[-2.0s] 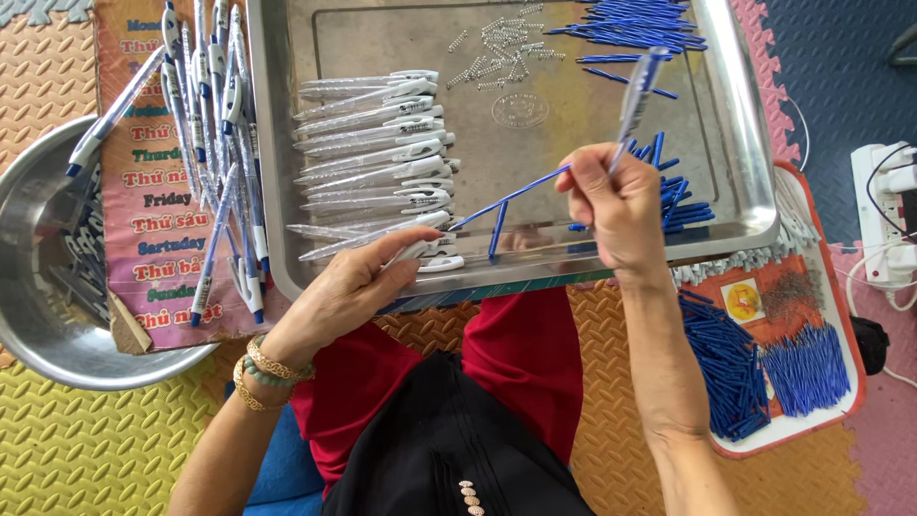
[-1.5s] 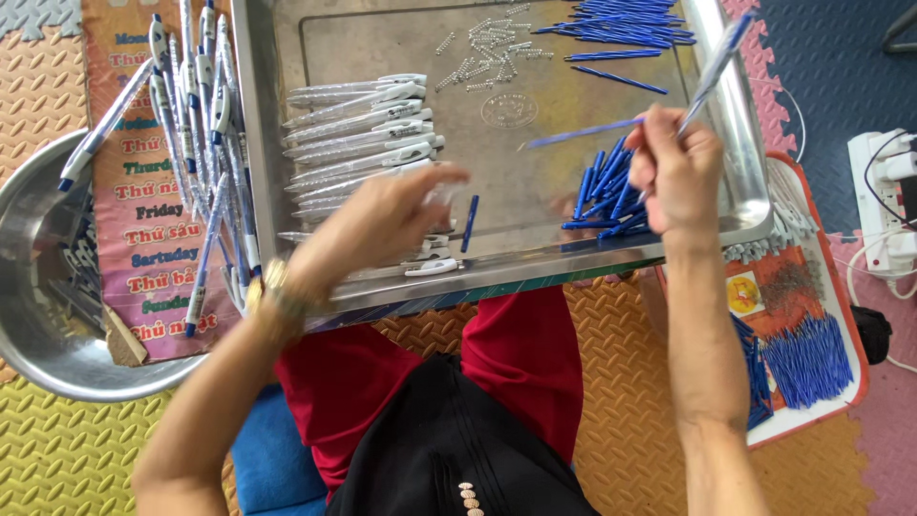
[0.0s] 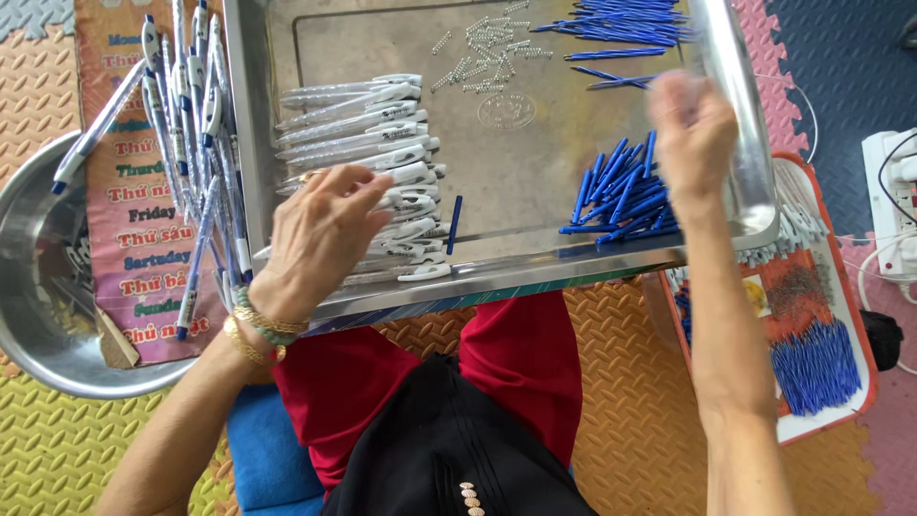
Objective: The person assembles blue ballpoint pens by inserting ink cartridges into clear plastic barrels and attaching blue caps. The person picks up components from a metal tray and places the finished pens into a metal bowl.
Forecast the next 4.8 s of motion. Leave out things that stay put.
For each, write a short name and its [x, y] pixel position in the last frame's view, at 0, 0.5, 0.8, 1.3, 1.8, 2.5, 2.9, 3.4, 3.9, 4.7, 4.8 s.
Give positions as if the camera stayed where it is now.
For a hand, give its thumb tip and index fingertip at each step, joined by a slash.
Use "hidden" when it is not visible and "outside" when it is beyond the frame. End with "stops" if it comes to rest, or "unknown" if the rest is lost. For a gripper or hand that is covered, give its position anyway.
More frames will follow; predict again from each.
clear pen with blue top: [691, 97] [440, 226] [449, 239] [550, 218] [632, 226] [512, 222] [620, 242] [571, 288] [568, 298] [563, 306] [560, 313]
clear pen barrel with white clip: [365, 182] [347, 215] [363, 218] stops
blue plastic plunger: [454, 225] [450, 240] [464, 215] [561, 229] stops
clear pen with white clip: [198, 258] [198, 258] [198, 258] [198, 258] [145, 223] [432, 321] [444, 298] stops
blue plastic plunger: hidden hidden hidden hidden hidden hidden [457, 238] [441, 234] [437, 235] [430, 231] [428, 230]
left hand: [388, 212]/[387, 181] [362, 224]/[379, 214] [374, 226]/[391, 205] [202, 211]/[181, 182] [182, 248]/[168, 222] [424, 309]/[449, 285] [442, 302]/[460, 271] [444, 295]/[461, 267] stops
right hand: [660, 79]/[659, 80] [464, 228]/[452, 215] [473, 236]/[460, 222] [575, 227]/[568, 213] [589, 242]/[579, 238] [478, 258]/[465, 237] [630, 242]/[559, 243] [494, 285]/[504, 281] [489, 284]/[501, 283] [476, 285]/[493, 285] [471, 288]/[487, 286]

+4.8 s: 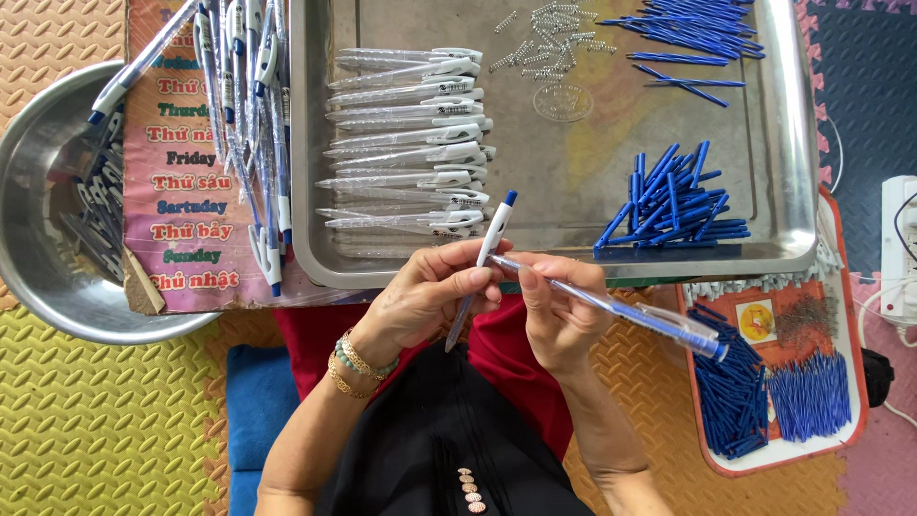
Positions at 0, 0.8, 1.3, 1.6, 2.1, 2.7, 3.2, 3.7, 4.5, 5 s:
clear pen with blue top: [609, 304] [690, 252] [672, 148] [793, 131] [804, 158] [792, 160] [745, 151] [752, 95] [584, 241] [617, 228]
clear pen with white clip: [480, 271] [485, 268] [483, 288] [475, 297] [488, 301] [485, 298] [475, 289] [468, 270] [517, 55] [404, 166]
blue plastic plunger: [510, 198] [532, 204] [595, 221] [687, 186] [717, 197] [721, 203] [651, 201] [651, 201] [646, 179] hidden
thin blue ink refill: hidden hidden hidden [582, 235] [592, 245] [597, 249] [603, 217] [620, 169] [702, 81] [702, 81]
left hand: [487, 271]/[505, 242] [491, 275]/[506, 239] [501, 277]/[528, 260] [499, 286]/[526, 273] [518, 292]/[543, 276] [535, 274]/[566, 262] [526, 255]/[557, 236] [512, 237]/[540, 206] [559, 75]/[552, 99] [444, 176]/[452, 162]
right hand: [519, 268]/[534, 268] [617, 221]/[580, 232] [607, 182]/[582, 204] [715, 157]/[683, 167] [742, 170]/[708, 180] [730, 173]/[701, 182] [714, 171]/[714, 171] [698, 135]/[689, 144] [596, 222]/[590, 211] [628, 210]/[634, 201]

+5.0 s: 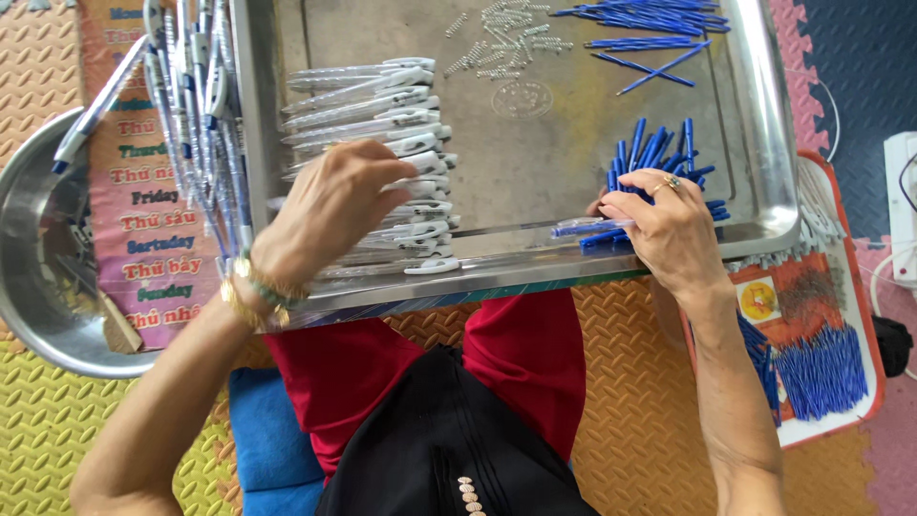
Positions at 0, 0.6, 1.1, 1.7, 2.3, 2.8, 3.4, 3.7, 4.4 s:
clear pen with blue top: [593, 228] [620, 228] [627, 227] [571, 266] [635, 245] [617, 278] [614, 291] [615, 294] [667, 252]
clear pen with white clip: [100, 103] [99, 97] [41, 110] [361, 237] [474, 300] [475, 281] [477, 279] [476, 279] [475, 272]
blue plastic plunger: hidden hidden hidden [475, 251] [522, 224] [501, 205] [505, 203] [501, 198] [515, 192]
left hand: [406, 197]/[413, 182] [120, 132]/[112, 109] [61, 134]/[62, 127] [403, 249]/[403, 227] [479, 303]/[503, 275] [479, 283]/[500, 258] [484, 286]/[502, 248] [484, 280]/[501, 244] [481, 270]/[500, 238]
right hand: [602, 209]/[608, 200] [627, 197]/[625, 191] [634, 194]/[630, 189] [495, 264]/[489, 219] [573, 237]/[531, 213] [520, 272]/[541, 271] [508, 264]/[531, 267] [511, 261]/[534, 267] [578, 225]/[560, 260]

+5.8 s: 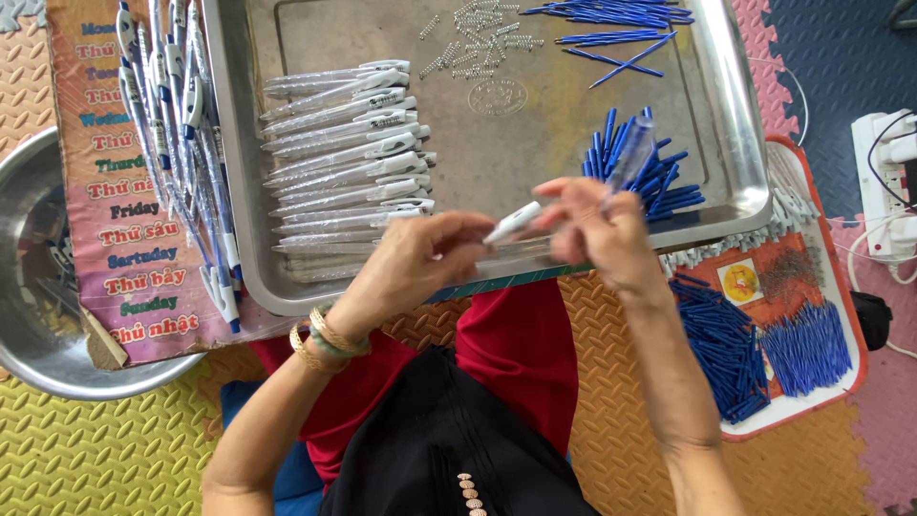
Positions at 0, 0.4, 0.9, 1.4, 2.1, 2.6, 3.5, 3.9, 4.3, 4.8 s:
clear pen with blue top: [626, 165] [568, 181] [614, 154] [655, 125] [683, 31] [623, 59] [616, 219] stops
clear pen with white clip: [473, 248] [447, 196] [427, 170] [426, 126] [307, 55] [323, 53] stops
thin blue ink refill: hidden hidden [529, 176] [568, 146] [610, 62] [602, 76] hidden hidden hidden hidden
clear pen with white clip: hidden hidden hidden hidden hidden hidden hidden hidden [151, 134] [89, 181]
left hand: [482, 255]/[493, 226] [479, 209]/[471, 211] [447, 165]/[453, 166] [461, 188]/[434, 154] [316, 47]/[334, 38] [309, 47]/[329, 37] [166, 126]/[147, 122] [157, 135]/[140, 129] [164, 166]/[155, 165] [104, 205]/[120, 169]
right hand: [569, 186]/[542, 188] [529, 186]/[500, 191] [555, 174]/[544, 172] [616, 141]/[605, 147] [657, 60]/[641, 61] [640, 81]/[624, 91] [596, 196]/[539, 186] [597, 195]/[540, 192] [591, 196]/[539, 188] [587, 213]/[532, 194]

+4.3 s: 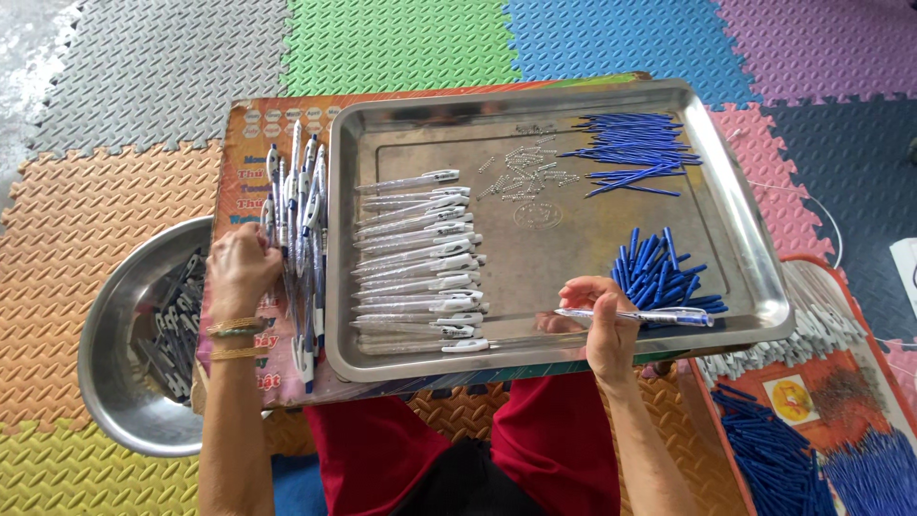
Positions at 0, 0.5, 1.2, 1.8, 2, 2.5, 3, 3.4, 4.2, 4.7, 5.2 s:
clear pen with blue top: [635, 315] [633, 317] [584, 317] [576, 318] [578, 323] [582, 328] [541, 380] [615, 356] [646, 228] [635, 263] [630, 266]
clear pen with white clip: [271, 229] [247, 259] [459, 318] [468, 320] [470, 320] [474, 323] [487, 302] [480, 316] [482, 344] [472, 292] [485, 249]
blue plastic plunger: hidden hidden [487, 253] [493, 257] [495, 257] [499, 257] [503, 250] [506, 253] [578, 256] hidden hidden
left hand: [274, 253]/[267, 252] [251, 276]/[266, 253] [451, 314]/[478, 293] [461, 317]/[484, 289] [462, 317]/[484, 289] [467, 319]/[489, 291] [485, 311]/[488, 283] [482, 315]/[503, 285] [498, 332]/[520, 311] [497, 296]/[497, 291] [507, 262]/[517, 269]
right hand: [615, 293]/[572, 286] [610, 306]/[565, 290] [504, 307]/[518, 307] [493, 305]/[509, 308] [498, 306]/[514, 309] [505, 305]/[519, 310] [486, 316]/[496, 323] [574, 307]/[546, 333] [605, 222]/[590, 240] [638, 277]/[647, 272] [633, 278]/[642, 272]

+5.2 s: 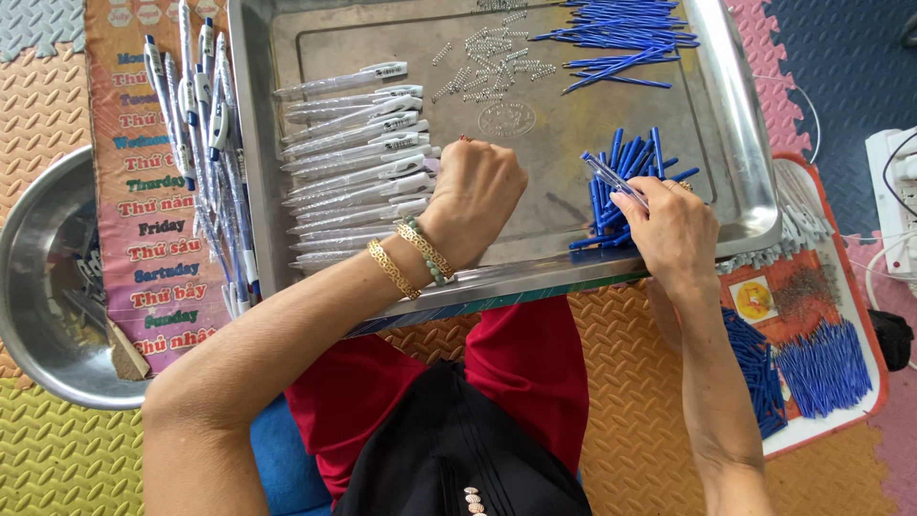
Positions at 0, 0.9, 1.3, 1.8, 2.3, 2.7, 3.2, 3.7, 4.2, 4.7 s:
clear pen with blue top: [616, 181] [574, 168] [589, 155] [638, 67] [677, 255] [647, 303] [637, 311] [566, 290] [559, 287] [585, 312]
clear pen with white clip: [451, 169] [415, 189] [426, 166] [388, 222] [353, 228] stops
thin blue ink refill: hidden [558, 182] [565, 168] [610, 104] stops
clear pen with white clip: hidden hidden hidden hidden hidden [203, 151] [203, 175] [475, 301] [473, 312] [465, 309]
left hand: [478, 184]/[489, 191] [436, 203]/[435, 202] [442, 168]/[449, 174] [414, 233]/[416, 215] [255, 171]/[248, 148] [209, 189]/[203, 199] [220, 227]/[234, 217] [450, 358]/[473, 339] [470, 335]/[483, 303] [466, 331]/[476, 280]
right hand: [620, 194]/[629, 186] [589, 185]/[588, 174] [595, 175]/[600, 164] [640, 92]/[651, 63] [667, 254]/[588, 245] [645, 292]/[585, 297] [609, 299]/[576, 305] [521, 291]/[501, 269] [528, 292]/[502, 280] [500, 301]/[516, 296]

